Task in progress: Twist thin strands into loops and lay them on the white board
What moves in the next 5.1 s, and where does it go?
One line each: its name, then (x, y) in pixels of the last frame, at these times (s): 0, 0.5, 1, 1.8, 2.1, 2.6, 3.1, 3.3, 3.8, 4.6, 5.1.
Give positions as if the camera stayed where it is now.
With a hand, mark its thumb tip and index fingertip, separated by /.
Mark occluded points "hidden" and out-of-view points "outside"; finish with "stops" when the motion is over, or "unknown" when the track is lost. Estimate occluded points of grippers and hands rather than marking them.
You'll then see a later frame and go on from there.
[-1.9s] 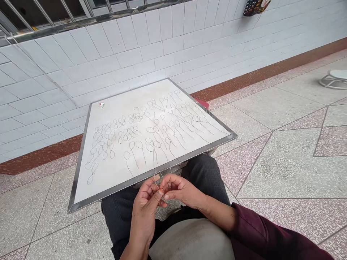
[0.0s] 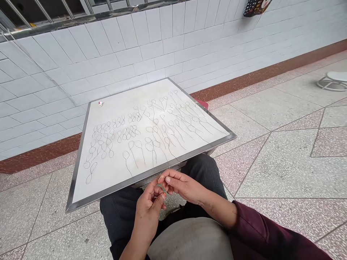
thin wire strand twisted into a loop: (163, 190) (163, 189) (163, 189) (150, 183) (151, 184) (150, 185) (147, 187) (145, 188) (143, 190) stops
left hand: (166, 191)/(165, 177) (165, 192)/(162, 178) (165, 191)/(161, 176) (152, 183)/(144, 172) (152, 183)/(144, 172) (150, 183)/(142, 172) (146, 182)/(138, 172) (143, 181)/(135, 170) (139, 180)/(132, 170) stops
right hand: (165, 178)/(160, 183) (165, 185)/(165, 182) (165, 183)/(165, 183) (152, 193)/(153, 194) (150, 192)/(154, 202) (152, 194)/(152, 203) (152, 198)/(146, 196) (152, 198)/(146, 198) (153, 203)/(147, 203) (156, 206)/(151, 211) (155, 208)/(149, 205)

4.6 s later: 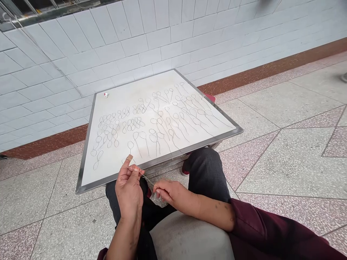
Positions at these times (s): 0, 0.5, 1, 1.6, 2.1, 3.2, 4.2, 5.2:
thin wire strand twisted into a loop: (144, 175) (145, 176) (145, 175) (145, 175) (145, 173) (120, 162) (115, 149) (125, 146)
thin looped wire strand: (98, 160) (98, 160) (98, 160) (98, 160) (98, 160) (98, 160) (98, 160) (92, 167)
left hand: (139, 165)/(132, 156) (141, 165)/(134, 156) (142, 165)/(134, 156) (141, 165)/(134, 157) (142, 165)/(136, 158) (121, 164)/(116, 159) (109, 154)/(107, 148) (95, 169)/(89, 163)
right hand: (158, 191)/(154, 195) (157, 193)/(152, 190) (154, 187)/(149, 183) (156, 186)/(150, 185) (155, 189)/(154, 191) (160, 182)/(160, 187) (192, 172)/(188, 171) (190, 174)/(187, 172)

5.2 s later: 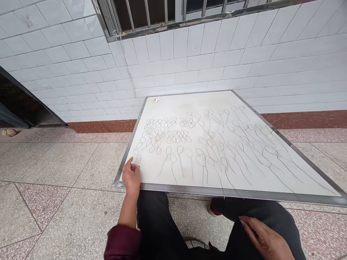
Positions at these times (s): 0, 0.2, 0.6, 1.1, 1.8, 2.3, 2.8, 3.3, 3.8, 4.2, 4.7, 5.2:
thin looped wire strand: (134, 163) (136, 166) (162, 179) (212, 217) (223, 224) (217, 223) (223, 244) (232, 255) (226, 235) (222, 228) (221, 223) (217, 218)
left hand: (137, 166)/(133, 158) (137, 167)/(135, 160) (156, 176)/(154, 167) (209, 212)/(203, 197) (226, 231)/(208, 197) (220, 220)/(209, 198) (230, 231)/(221, 208) (237, 242)/(224, 213) (227, 227)/(211, 198) (217, 217)/(206, 195) (226, 226)/(207, 196) (221, 219)/(203, 192)
right hand: (247, 226)/(240, 219) (247, 227)/(240, 221) (231, 205)/(223, 203) (221, 232)/(215, 212) (230, 236)/(219, 213) (231, 238)/(216, 219) (238, 244)/(221, 232) (240, 245)/(221, 234) (238, 236)/(227, 206) (224, 232)/(225, 230) (224, 229)/(221, 226) (227, 221)/(218, 212)

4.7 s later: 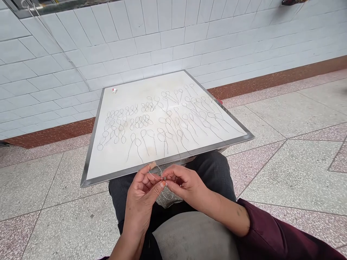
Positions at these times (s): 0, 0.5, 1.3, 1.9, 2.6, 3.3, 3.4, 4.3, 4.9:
thin looped wire strand: (163, 180) (161, 177) (146, 176) (148, 172) (150, 171) (151, 175) (151, 175) (155, 173) (154, 176)
left hand: (163, 180)/(154, 164) (160, 176)/(152, 163) (137, 163)/(125, 155) (143, 162)/(131, 155) (145, 163)/(132, 156) (148, 166)/(137, 155) (148, 166)/(136, 155) (155, 168)/(144, 158) (156, 170)/(147, 161)
right hand: (165, 183)/(162, 181) (167, 176)/(162, 173) (168, 180)/(170, 183) (167, 181)/(160, 177) (165, 184)/(162, 186) (164, 191)/(162, 195) (164, 190)/(162, 194) (160, 184)/(154, 175) (162, 185)/(155, 181)

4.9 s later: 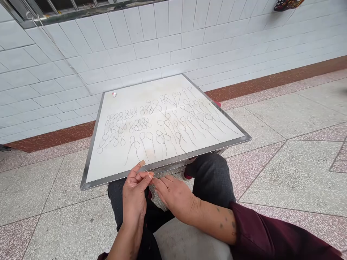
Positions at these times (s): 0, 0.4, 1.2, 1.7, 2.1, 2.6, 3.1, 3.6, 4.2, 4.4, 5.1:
thin looped wire strand: (152, 178) (152, 179) (147, 183) (147, 184) (151, 182) (145, 184) (150, 190) (159, 185) (160, 183) (160, 183) (162, 181)
left hand: (154, 172)/(145, 163) (151, 172)/(143, 163) (140, 171)/(130, 162) (142, 172)/(132, 161) (146, 173)/(137, 162) (135, 172)/(124, 163) (142, 176)/(134, 163) (159, 180)/(149, 164) (160, 178)/(151, 164) (162, 181)/(155, 166) (162, 179)/(156, 167)
right hand: (160, 186)/(153, 183) (159, 187)/(157, 186) (166, 194)/(159, 192) (158, 196)/(157, 182) (160, 191)/(153, 187) (161, 197)/(153, 198) (175, 224)/(160, 198) (158, 183)/(154, 180) (159, 179)/(158, 181) (159, 177)/(161, 182) (160, 180)/(163, 181)

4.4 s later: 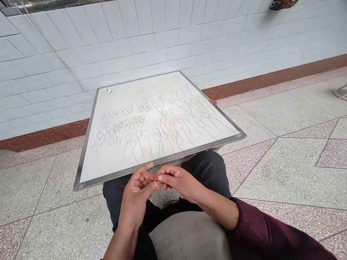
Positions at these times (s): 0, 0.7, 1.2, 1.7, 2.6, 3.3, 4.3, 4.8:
thin looped wire strand: (157, 182) (159, 180) (159, 181) (158, 181) (159, 181) (160, 182) (166, 180) (165, 180)
left hand: (159, 180)/(152, 165) (159, 178)/(153, 166) (156, 178)/(151, 168) (156, 177)/(154, 173) (156, 178)/(155, 173) (158, 177)/(157, 175) (164, 178)/(154, 164) (165, 175)/(156, 164)
right hand: (155, 177)/(158, 182) (156, 179)/(160, 180) (159, 181)/(162, 181) (157, 181)/(161, 182) (158, 180)/(163, 179) (160, 181)/(163, 181) (165, 172)/(168, 176) (164, 170)/(168, 176)

